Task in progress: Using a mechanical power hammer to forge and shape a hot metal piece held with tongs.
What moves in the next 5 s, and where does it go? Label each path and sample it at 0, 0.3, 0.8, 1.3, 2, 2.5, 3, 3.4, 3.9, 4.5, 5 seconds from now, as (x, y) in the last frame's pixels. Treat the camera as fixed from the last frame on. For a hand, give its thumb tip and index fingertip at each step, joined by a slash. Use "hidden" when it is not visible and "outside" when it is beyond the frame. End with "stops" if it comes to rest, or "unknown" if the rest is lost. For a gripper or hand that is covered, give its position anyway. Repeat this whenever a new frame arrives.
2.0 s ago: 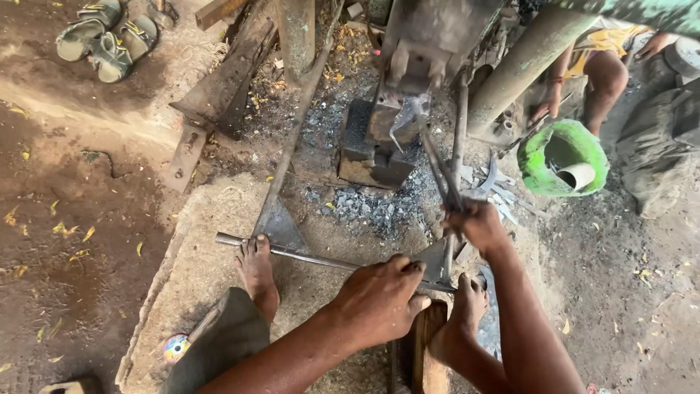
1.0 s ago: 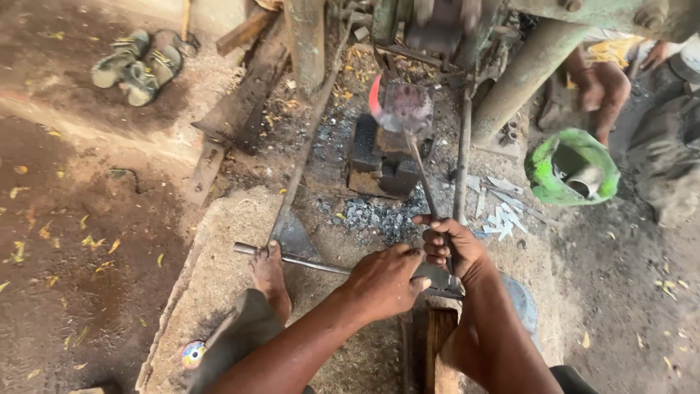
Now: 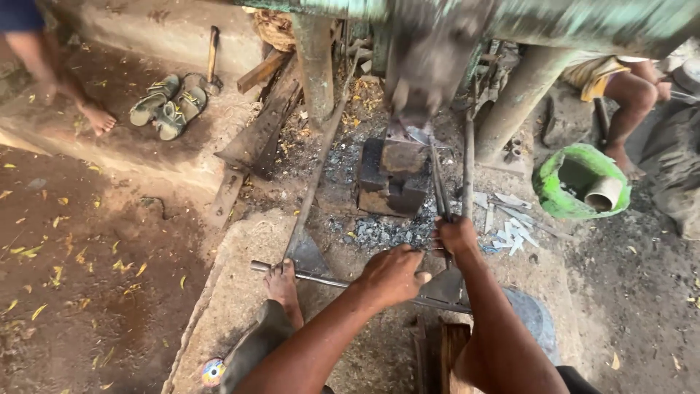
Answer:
long iron tongs: (441, 195) (435, 202) (440, 210) (429, 203) (443, 199) (461, 206) (477, 210) (464, 208) (461, 209) (444, 204) (437, 201)
curved metal sickle blade: (413, 132) (409, 130) (422, 146) (408, 134) (427, 128) (433, 136) (438, 143) (422, 140) (419, 139) (415, 136) (408, 135)
left hand: (422, 280)/(412, 265) (429, 241)/(420, 240) (428, 225)/(418, 229) (442, 223)/(433, 230) (446, 218)/(443, 223) (469, 230)/(467, 236) (497, 237)/(489, 247) (481, 230)/(477, 240) (475, 227)/(470, 240) (453, 223)/(450, 230) (445, 220)/(441, 230)
right hand: (436, 218)/(435, 224) (433, 236)/(430, 233) (435, 238)/(434, 241) (424, 235)/(423, 238) (432, 226)/(434, 228) (456, 241)/(458, 240) (482, 252)/(481, 257) (467, 248)/(468, 252) (460, 243)/(461, 248) (441, 241)/(446, 235) (430, 238)/(438, 232)

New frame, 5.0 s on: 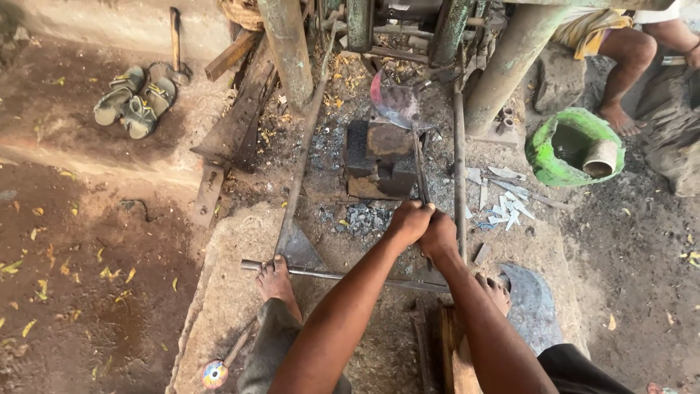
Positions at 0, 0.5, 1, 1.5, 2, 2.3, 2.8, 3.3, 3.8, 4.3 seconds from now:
long iron tongs: (422, 184) (428, 191) (436, 195) (445, 201) (440, 201) (433, 199) (425, 196) (418, 191) (419, 188) (421, 186)
curved metal sickle blade: (387, 113) (394, 123) (392, 124) (395, 129) (392, 133) (387, 127) (387, 123) (383, 118) (401, 117) (402, 113)
left hand: (432, 204)/(428, 214) (438, 212)/(436, 223) (449, 217)/(447, 226) (460, 224)/(456, 234) (457, 224)/(453, 235) (449, 222)/(446, 233) (436, 215)/(431, 227) (428, 212)/(423, 226) (425, 206)/(420, 216) (426, 204)/(423, 215)
right hand: (417, 223)/(425, 216) (424, 233)/(432, 227) (432, 241)/(439, 239) (448, 250)/(456, 247) (447, 250)/(456, 251) (439, 244)/(441, 243) (422, 240)/(431, 233) (416, 234)/(422, 228) (406, 230)/(412, 226) (408, 228)/(417, 224)

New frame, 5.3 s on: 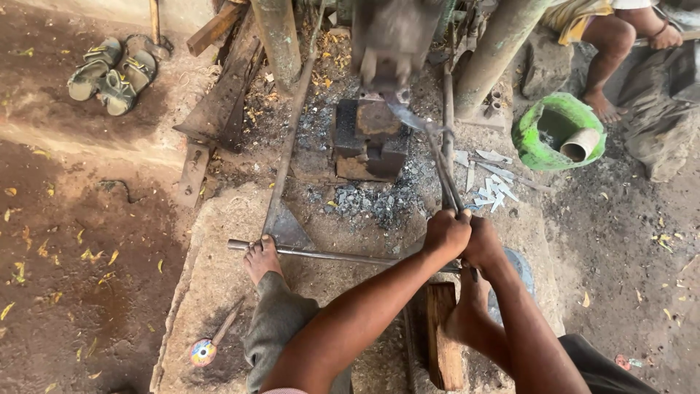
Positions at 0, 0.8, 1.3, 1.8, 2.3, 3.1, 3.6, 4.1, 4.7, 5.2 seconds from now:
long iron tongs: (451, 192) (431, 175) (425, 169) (420, 169) (428, 179) (423, 172) (416, 173) (434, 180) (516, 139) (523, 112)
curved metal sickle blade: (404, 114) (399, 101) (395, 94) (389, 96) (384, 102) (381, 97) (379, 94) (391, 117) (435, 122) (439, 112)
left hand: (468, 209)/(461, 218) (444, 194)/(438, 206) (436, 185)/(431, 195) (431, 186)/(427, 194) (442, 192)/(435, 204) (438, 189)/(432, 201) (428, 182)/(419, 193) (445, 182)/(436, 200) (522, 134)/(537, 144) (535, 110)/(554, 120)
right hand: (453, 241)/(460, 232) (425, 219)/(434, 214) (419, 210)/(427, 203) (412, 215)/(425, 204) (426, 217)/(434, 216) (423, 214)/(431, 212) (420, 201)/(417, 198) (438, 219)/(441, 232) (563, 179)/(572, 177) (594, 155)/(606, 135)

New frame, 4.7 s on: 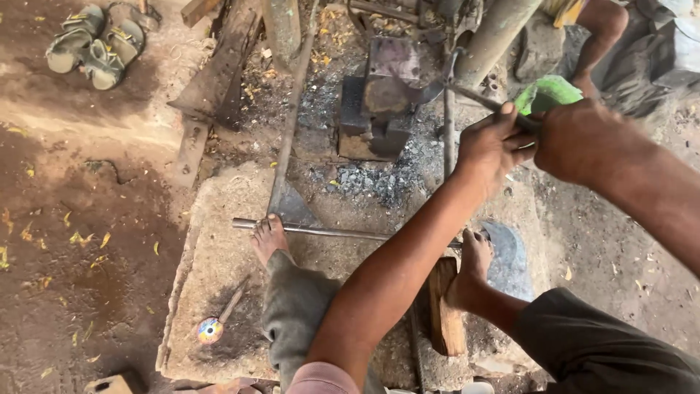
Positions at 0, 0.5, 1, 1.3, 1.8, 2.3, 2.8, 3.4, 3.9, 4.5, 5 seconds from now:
long iron tongs: (505, 112) (513, 84) (516, 71) (514, 70) (514, 62) (510, 77) (460, 169) (459, 161) (499, 137) (496, 93) (491, 94)
curved metal sickle blade: (424, 94) (428, 83) (428, 75) (427, 75) (429, 71) (425, 79) (407, 102) (403, 94) (425, 93) (413, 72) (411, 72)
left hand: (511, 107)/(524, 117) (526, 82)/(544, 93) (526, 66)/(546, 81) (523, 66)/(540, 80) (514, 59)/(536, 73) (526, 71)/(542, 88) (473, 172)/(463, 185) (472, 163)/(461, 181) (509, 131)/(515, 145) (490, 81)/(506, 89) (483, 78)/(500, 87)
right hand: (551, 151)/(558, 150) (582, 127)/(593, 108) (471, 220)/(474, 230) (468, 222)/(470, 230) (468, 221)/(468, 231) (468, 220)/(481, 231) (460, 206)/(464, 219) (459, 202)/(463, 217) (526, 181)/(533, 196) (548, 139)/(557, 145) (532, 138)/(543, 138)

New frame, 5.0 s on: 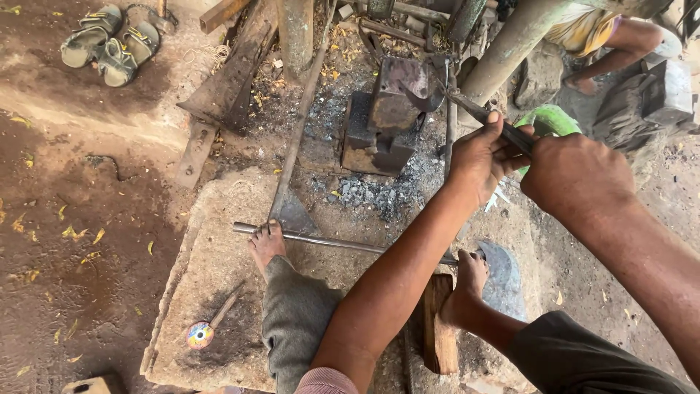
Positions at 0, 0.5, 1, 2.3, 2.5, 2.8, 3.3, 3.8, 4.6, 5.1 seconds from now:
long iron tongs: (504, 129) (501, 126) (499, 127) (436, 189) (442, 193) (454, 200) (501, 144) (496, 139) (493, 135) (451, 200)
curved metal sickle blade: (430, 103) (428, 101) (426, 97) (398, 121) (401, 126) (406, 131) (433, 110) (429, 110) (426, 108) (410, 132)
left hand: (497, 114)/(512, 123) (493, 111)/(507, 122) (494, 116)/(506, 126) (451, 209)/(443, 215) (461, 212)/(450, 219) (474, 213)/(460, 223) (499, 140)/(518, 151) (493, 131)/(508, 139) (490, 125)/(503, 133) (468, 203)/(458, 217)
right hand: (543, 174)/(553, 174) (540, 169)/(550, 173) (535, 170)/(545, 180) (436, 234)/(436, 243) (445, 239)/(447, 251) (460, 245)/(461, 259) (542, 183)/(551, 195) (527, 179)/(544, 189) (525, 171)/(540, 183) (454, 239)/(456, 252)

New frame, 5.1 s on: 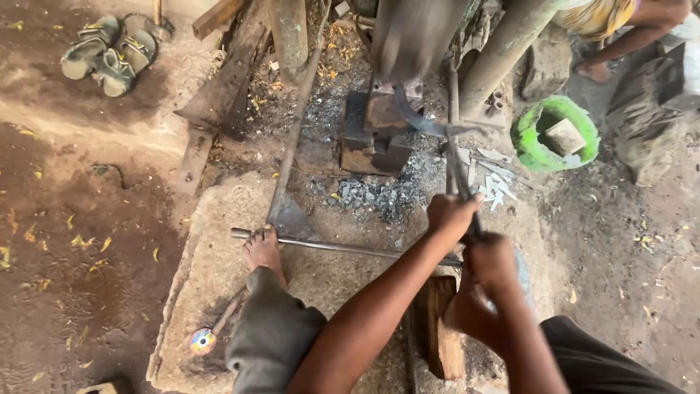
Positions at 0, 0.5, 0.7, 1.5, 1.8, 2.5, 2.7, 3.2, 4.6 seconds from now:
long iron tongs: (464, 192) (450, 195) (451, 195) (518, 177) (524, 142) (513, 133) (513, 129) (504, 129) (368, 205)
curved metal sickle blade: (418, 121) (413, 123) (413, 124) (442, 122) (447, 108) (440, 102) (440, 99) (433, 95) (383, 127)
left hand: (482, 195)/(471, 209) (465, 203)/(457, 214) (467, 203)/(457, 219) (524, 169)/(533, 188) (520, 133)/(542, 142) (506, 123)/(526, 129) (505, 120)/(524, 125) (499, 118)/(514, 126) (373, 223)/(372, 230)
right hand: (467, 233)/(470, 247) (445, 238)/(444, 250) (450, 240)/(449, 252) (542, 214)/(547, 229) (565, 176)/(583, 193) (544, 169)/(565, 184) (544, 163)/(564, 179) (534, 164)/(559, 174) (357, 251)/(355, 254)

